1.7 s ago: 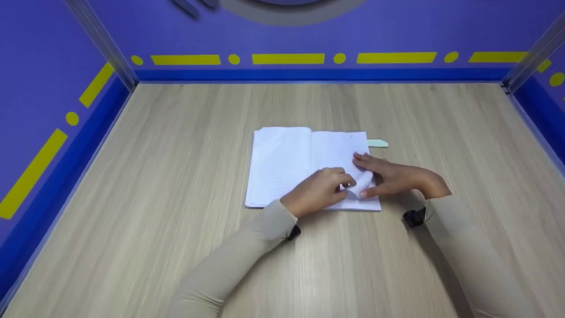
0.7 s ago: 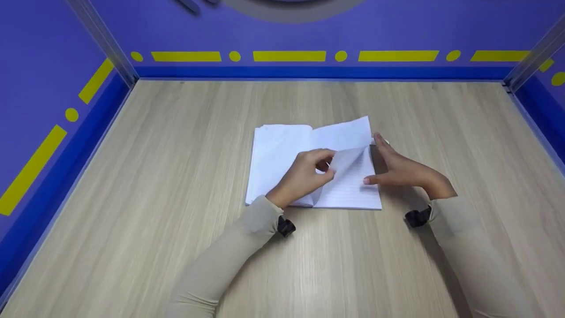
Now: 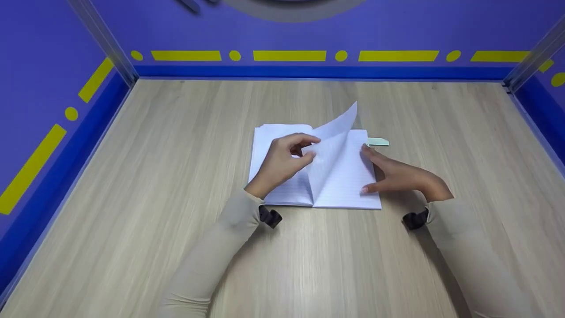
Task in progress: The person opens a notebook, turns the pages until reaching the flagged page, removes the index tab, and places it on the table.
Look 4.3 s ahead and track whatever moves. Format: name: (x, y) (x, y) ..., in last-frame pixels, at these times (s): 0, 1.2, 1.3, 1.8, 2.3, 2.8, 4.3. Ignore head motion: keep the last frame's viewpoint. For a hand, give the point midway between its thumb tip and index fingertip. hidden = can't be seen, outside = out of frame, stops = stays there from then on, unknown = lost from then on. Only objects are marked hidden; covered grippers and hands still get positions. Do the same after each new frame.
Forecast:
left hand: (320, 151) (300, 154) (299, 155) (291, 175) (278, 184) stops

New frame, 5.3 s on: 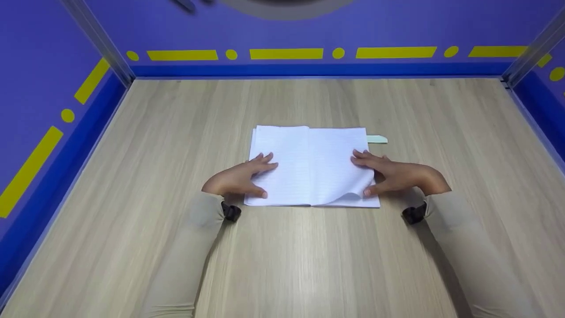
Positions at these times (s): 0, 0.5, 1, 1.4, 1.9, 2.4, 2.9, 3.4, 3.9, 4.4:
left hand: (274, 183) (282, 180) (322, 179) (346, 187) (357, 193) (353, 190) (346, 177) (328, 157) (310, 151) (304, 151)

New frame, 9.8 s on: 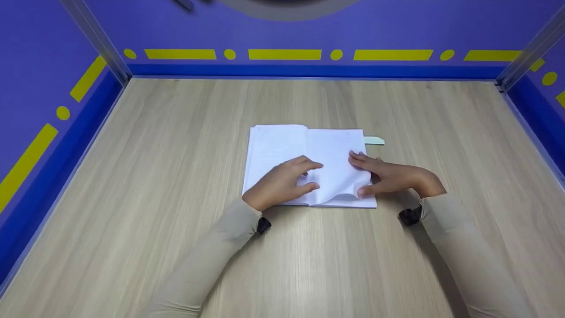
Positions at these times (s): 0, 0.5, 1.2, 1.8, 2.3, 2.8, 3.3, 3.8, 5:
left hand: (323, 180) (345, 192) (354, 196) (351, 193) (349, 187) (338, 171) (318, 152) (309, 152) (293, 161)

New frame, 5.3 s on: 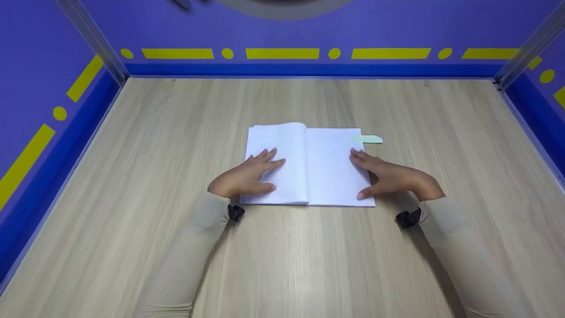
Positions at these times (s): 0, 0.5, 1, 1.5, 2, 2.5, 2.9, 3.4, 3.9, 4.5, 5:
pale green index tab: (368, 139) (368, 139) (368, 139) (368, 139) (368, 139) (368, 139) (364, 139) (355, 138) stops
right hand: (357, 177) (358, 179) (357, 175) (358, 156) (363, 136) (366, 135) (367, 137) stops

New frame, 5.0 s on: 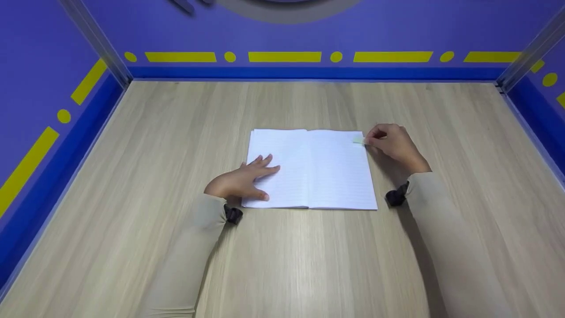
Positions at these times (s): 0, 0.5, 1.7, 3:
pale green index tab: (360, 141) (363, 144) (380, 152) (387, 156)
right hand: (370, 144) (371, 144) (387, 153) (393, 157)

